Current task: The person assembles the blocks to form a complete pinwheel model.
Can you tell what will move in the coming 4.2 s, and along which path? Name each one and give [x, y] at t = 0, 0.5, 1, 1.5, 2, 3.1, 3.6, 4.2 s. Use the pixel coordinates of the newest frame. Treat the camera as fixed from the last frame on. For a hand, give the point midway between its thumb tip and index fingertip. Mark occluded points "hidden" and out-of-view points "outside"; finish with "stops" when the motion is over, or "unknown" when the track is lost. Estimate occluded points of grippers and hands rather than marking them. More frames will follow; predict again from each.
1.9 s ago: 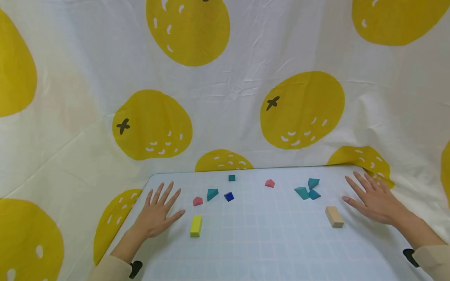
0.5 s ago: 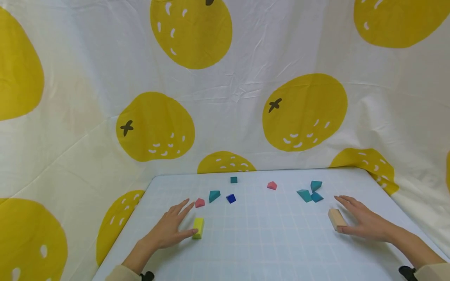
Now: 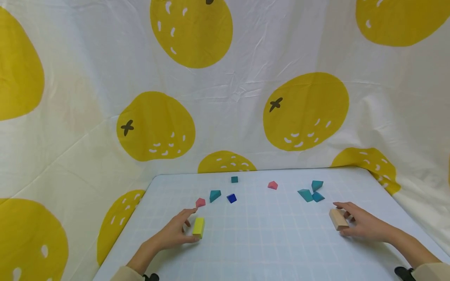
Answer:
yellow rectangular block: [199, 227] [199, 227] [200, 228] [206, 227] [211, 226] [228, 226] [238, 226] [250, 225]
plain wooden rectangular block: [339, 219] [338, 219] [335, 220] [327, 220] [317, 222] [293, 228] [285, 232] [272, 238]
left hand: [197, 226] [199, 230] [200, 232] [206, 230] [212, 229] [229, 230] [239, 230] [251, 229]
right hand: [339, 220] [340, 222] [337, 223] [328, 223] [317, 224] [293, 230] [284, 234] [271, 240]

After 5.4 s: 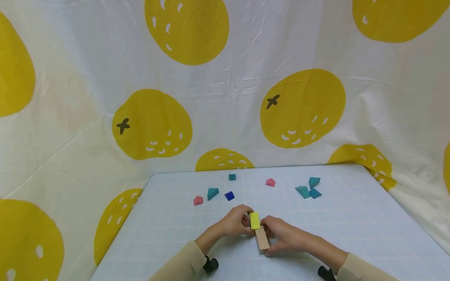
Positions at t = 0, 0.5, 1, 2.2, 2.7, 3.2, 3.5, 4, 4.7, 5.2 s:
left hand: [254, 226] [255, 226] [255, 226] [250, 227] [253, 232] [258, 234] [262, 236] [263, 238] unknown
right hand: [261, 243] [259, 236] [258, 236] [269, 231] [286, 222] [302, 211] [311, 204] [319, 195] [318, 198] [318, 201]

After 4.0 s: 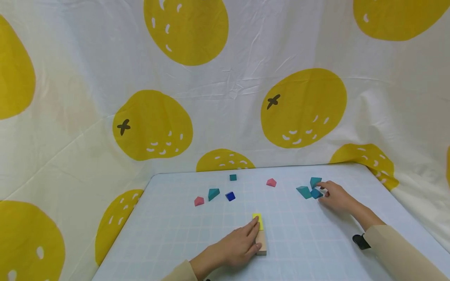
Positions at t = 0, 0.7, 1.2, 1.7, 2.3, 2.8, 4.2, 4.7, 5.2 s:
small blue-teal triangular block: [316, 194] [317, 195] [315, 198] [307, 199] [292, 205] [281, 206] [268, 209] stops
right hand: [320, 195] [319, 198] [319, 202] [310, 202] [294, 208] [282, 209] [269, 212] stops

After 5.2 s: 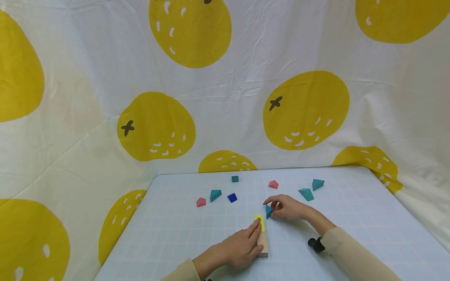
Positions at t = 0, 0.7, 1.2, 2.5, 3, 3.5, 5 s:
small blue-teal triangular block: [269, 212] [263, 212] [261, 211] stops
right hand: [267, 213] [265, 214] [261, 214] [258, 217] [258, 217] [275, 211] [306, 192]

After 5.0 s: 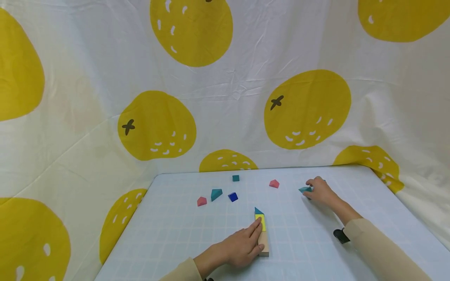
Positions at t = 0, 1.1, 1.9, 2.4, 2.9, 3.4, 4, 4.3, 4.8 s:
teal triangular block: [306, 190] [302, 193] [292, 196] [293, 203] [295, 203] [289, 206] [277, 208] [271, 209] [265, 209]
right hand: [307, 191] [305, 192] [293, 195] [294, 205] [295, 206] [291, 209] [277, 212] [270, 212] [265, 213]

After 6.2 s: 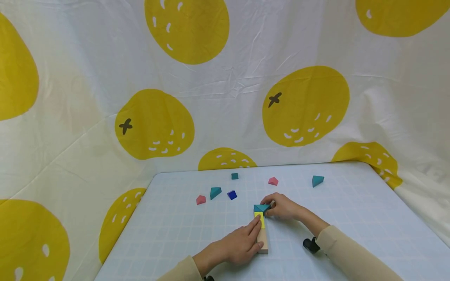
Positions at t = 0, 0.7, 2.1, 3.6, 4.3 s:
right hand: [262, 213] [267, 211] [277, 182] [272, 190] [269, 190]

